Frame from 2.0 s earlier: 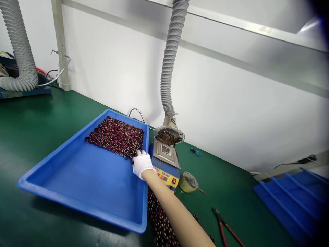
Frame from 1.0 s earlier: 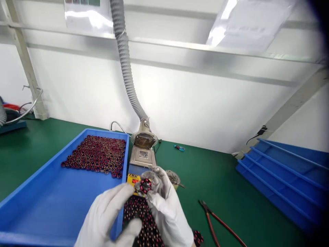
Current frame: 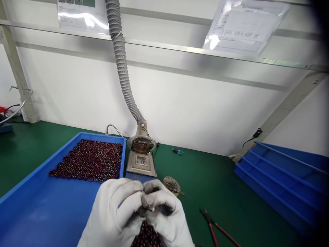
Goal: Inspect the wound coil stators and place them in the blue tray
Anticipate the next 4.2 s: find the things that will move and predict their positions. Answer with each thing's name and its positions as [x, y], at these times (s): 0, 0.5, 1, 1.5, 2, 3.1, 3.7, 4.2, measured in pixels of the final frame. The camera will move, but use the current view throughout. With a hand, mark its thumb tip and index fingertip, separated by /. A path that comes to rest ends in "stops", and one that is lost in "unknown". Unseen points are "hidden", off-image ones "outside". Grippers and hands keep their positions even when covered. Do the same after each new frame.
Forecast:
wound coil stator: [143, 209] [142, 197] [136, 204] [135, 197] [136, 197] [138, 207] [141, 212] [146, 198]
left hand: [134, 203]/[145, 196] [134, 198]/[142, 189] [125, 194]/[129, 199] [124, 194]/[122, 183] [127, 194]/[129, 182] [118, 186]/[122, 187] [114, 196]/[111, 195] [121, 194]/[119, 182]
right hand: [138, 217]/[143, 209] [142, 198]/[141, 186] [141, 200]/[137, 191] [140, 196]/[135, 191] [140, 197]/[134, 190] [145, 206]/[136, 192] [147, 201]/[141, 192] [140, 204]/[151, 203]

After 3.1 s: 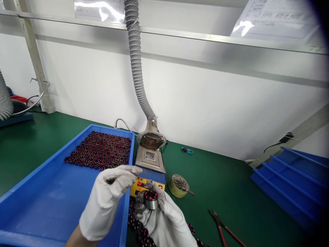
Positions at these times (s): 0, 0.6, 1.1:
wound coil stator: [151, 200] [153, 204] [159, 192]
left hand: [133, 177]/[137, 179] [131, 186]/[128, 185] [136, 185]/[135, 173]
right hand: [159, 200]/[149, 185] [159, 195]/[152, 185] [153, 197]/[164, 198]

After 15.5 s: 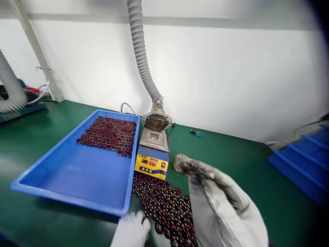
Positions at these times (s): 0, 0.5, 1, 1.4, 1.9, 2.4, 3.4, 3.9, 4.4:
wound coil stator: hidden hidden hidden [152, 165] [152, 166] [151, 169] [148, 168] [147, 168] [144, 166]

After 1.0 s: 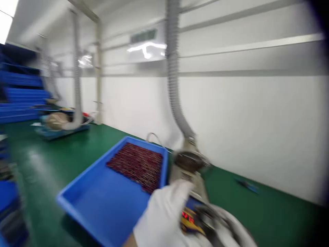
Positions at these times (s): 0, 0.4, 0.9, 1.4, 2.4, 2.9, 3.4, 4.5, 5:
wound coil stator: hidden [208, 222] [210, 223] [209, 226] [201, 224] [198, 223] [199, 217] [204, 226] [204, 229]
left hand: outside/[194, 194] [197, 221]/[207, 213] [198, 217]/[209, 211] [212, 234]/[213, 218] [203, 224]/[215, 214] [184, 195]/[188, 196] [192, 211]/[187, 187] [181, 193]/[186, 197] [179, 197]/[180, 194]
right hand: [195, 197]/[194, 190] [212, 235]/[212, 215] [221, 228]/[213, 210] [226, 234]/[212, 214] [210, 222]/[201, 208] [205, 224]/[191, 209] [207, 222]/[197, 210] [216, 229]/[204, 215] [213, 228]/[201, 215]

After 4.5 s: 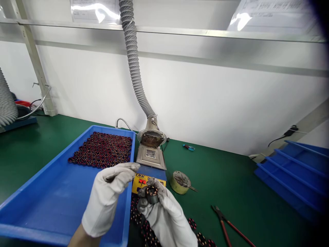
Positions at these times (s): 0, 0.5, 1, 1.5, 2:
left hand: [134, 175]/[138, 177] [132, 180]/[133, 177] [139, 196]/[143, 196] [141, 194]/[147, 197] [155, 182]/[159, 184]
right hand: [160, 194]/[153, 185] [158, 194]/[151, 186] [156, 198]/[153, 186] [154, 198]/[154, 185] [146, 201]/[155, 203]

